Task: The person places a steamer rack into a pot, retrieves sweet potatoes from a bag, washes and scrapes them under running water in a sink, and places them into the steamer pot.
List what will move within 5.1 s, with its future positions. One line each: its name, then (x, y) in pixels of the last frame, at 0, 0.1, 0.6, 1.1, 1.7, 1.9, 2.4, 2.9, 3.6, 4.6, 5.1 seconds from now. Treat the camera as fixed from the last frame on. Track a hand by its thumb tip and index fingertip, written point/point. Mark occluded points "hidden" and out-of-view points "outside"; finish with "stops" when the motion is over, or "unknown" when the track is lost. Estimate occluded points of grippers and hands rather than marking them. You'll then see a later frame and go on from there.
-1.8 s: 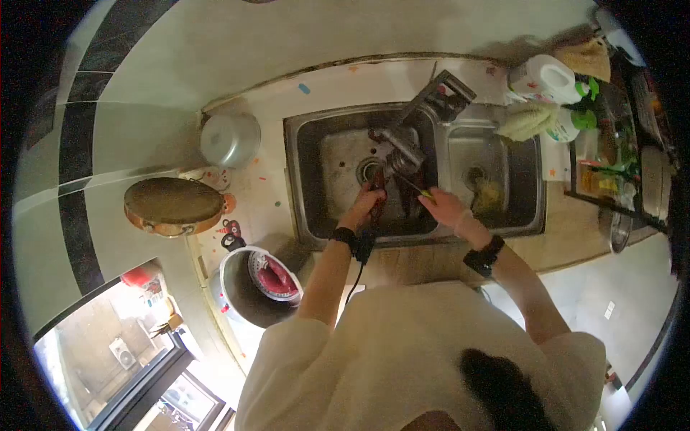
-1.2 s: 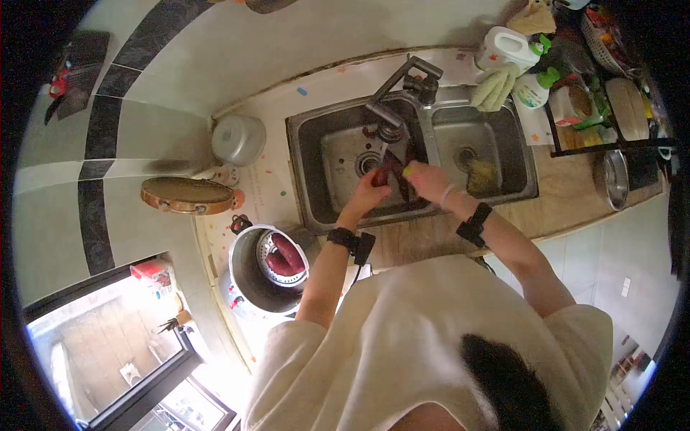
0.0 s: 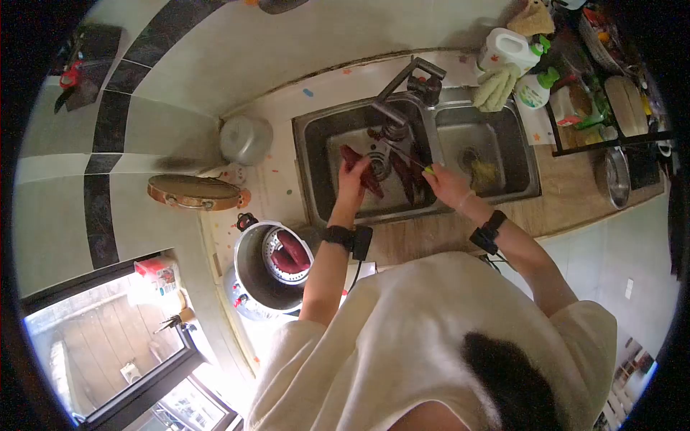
knife with green handle: (412, 161) (409, 162) (387, 168) (381, 161) (416, 159) (435, 180) (408, 136) (433, 184) stops
purple sweet potato: (362, 171) (364, 166) (374, 172) (378, 169) (375, 162) (379, 149) (370, 157) (382, 147) (395, 153) (387, 157) (402, 154)
left hand: (367, 162)/(365, 158) (358, 153)/(363, 153) (376, 170)/(375, 162) (385, 167)/(381, 157) (380, 162)/(374, 154) (392, 140)/(395, 137) (360, 140)/(370, 147) (383, 135)/(387, 141) (391, 142)/(393, 149) (383, 171)/(378, 172) (396, 161)/(396, 156)
right hand: (426, 176)/(437, 177) (419, 173)/(432, 174) (401, 174)/(413, 170) (394, 173)/(407, 170) (431, 175)/(443, 174) (447, 194)/(453, 187) (405, 162)/(406, 156) (448, 195)/(445, 189) (417, 166)/(412, 148) (396, 157)/(391, 149) (415, 158)/(420, 155)

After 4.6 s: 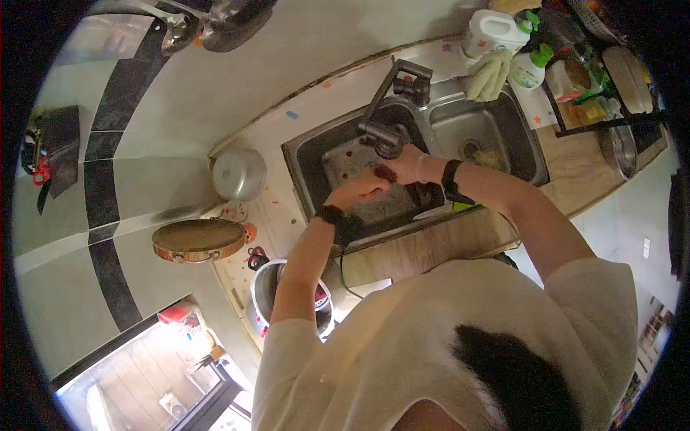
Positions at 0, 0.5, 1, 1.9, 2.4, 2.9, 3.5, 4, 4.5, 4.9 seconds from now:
purple sweet potato: (385, 173) (400, 167) (398, 168) (397, 163) (381, 171) (390, 172) (390, 169) (383, 171) (390, 172) (397, 168)
left hand: (384, 189)/(378, 190) (396, 176)/(394, 170) (396, 178)/(389, 176) (401, 178)/(394, 182) (380, 181)/(377, 177) (392, 186)/(385, 182) (385, 184)/(385, 180) (376, 153)/(385, 168) (379, 163)/(395, 168) (392, 164)/(400, 174)
right hand: (394, 173)/(388, 164) (414, 169)/(419, 165) (403, 170)/(407, 164) (408, 159)/(408, 153) (383, 165)/(381, 157) (398, 180)/(400, 174) (393, 177)/(390, 169) (383, 147)/(377, 141) (381, 158)/(389, 155) (394, 162)/(398, 152)

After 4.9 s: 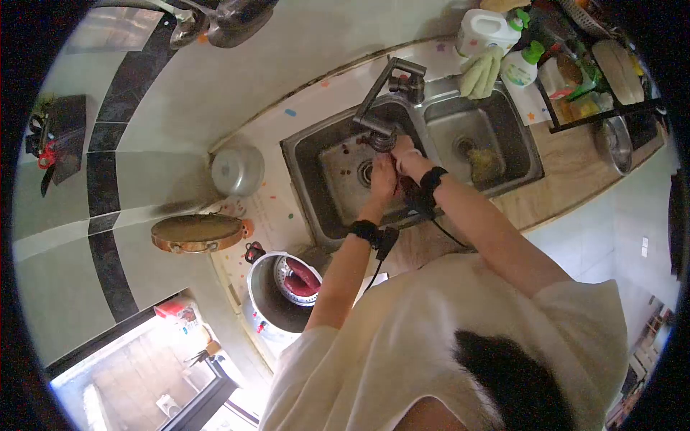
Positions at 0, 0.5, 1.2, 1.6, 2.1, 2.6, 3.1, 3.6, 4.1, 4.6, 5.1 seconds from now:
purple sweet potato: (392, 164) (384, 150) (385, 171) (396, 157) (390, 164) (402, 154) (344, 170) (351, 196) (284, 304) (281, 301) (295, 304)
purple sweet potato: (408, 186) (408, 186) (408, 186) (408, 186) (408, 186) (408, 186) (408, 186) (401, 188) (395, 190) (389, 191) (387, 165)
left hand: (387, 159)/(395, 169) (381, 132)/(392, 129) (373, 149)/(389, 163) (384, 146)/(383, 145) (383, 157)/(377, 153) (394, 145)/(387, 144) (364, 172)/(341, 164) (349, 192)/(342, 187) (288, 295)/(271, 296) (286, 292)/(273, 295) (382, 148)/(389, 149)
right hand: (390, 158)/(394, 148) (383, 138)/(393, 123) (373, 139)/(378, 131) (409, 151)/(413, 154) (394, 168)/(394, 162) (410, 169)/(411, 155) (386, 161)/(383, 161) (394, 160)/(392, 158) (399, 179)/(398, 175) (382, 178)/(381, 180) (389, 157)/(385, 163)

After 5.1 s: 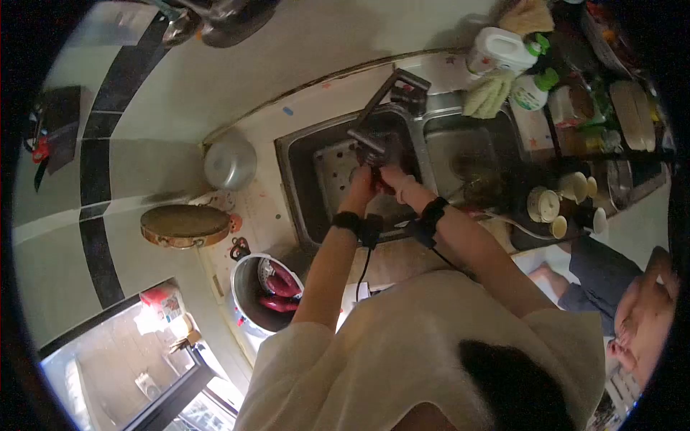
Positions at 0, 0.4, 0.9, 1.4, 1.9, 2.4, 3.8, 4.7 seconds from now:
knife with green handle: (408, 223) (408, 223) (416, 222) (375, 185) (398, 176) (357, 184) (393, 179) (392, 174)
purple sweet potato: (378, 179) (370, 182) (354, 195) (366, 200) (353, 185) (364, 184) (356, 188) (359, 184)
left hand: (375, 160)/(383, 161) (368, 169)/(374, 172) (362, 188)/(356, 179) (377, 199)/(376, 193) (365, 193)/(357, 182) (374, 195)/(369, 186) (365, 187)/(360, 187) (371, 185)/(361, 182)
right hand: (382, 168)/(378, 174) (408, 194)/(404, 197) (439, 224)/(438, 215) (395, 197)/(403, 195) (410, 192)/(417, 189) (379, 192)/(387, 190) (391, 191)/(397, 191) (402, 186)/(411, 184)

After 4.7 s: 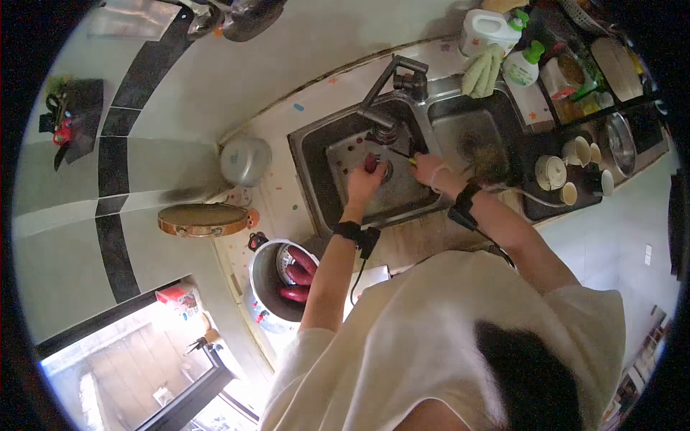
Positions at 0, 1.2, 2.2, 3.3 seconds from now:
knife with green handle: (402, 154) (461, 190) (461, 190) hidden
purple sweet potato: (371, 165) (392, 159) (395, 159) (374, 165)
left hand: (383, 164)/(373, 164) (382, 139)/(383, 138) (384, 134)/(389, 138) (383, 166)/(373, 157)
right hand: (413, 166)/(421, 164) (391, 178)/(401, 173) (395, 181)/(403, 184) (378, 160)/(378, 153)

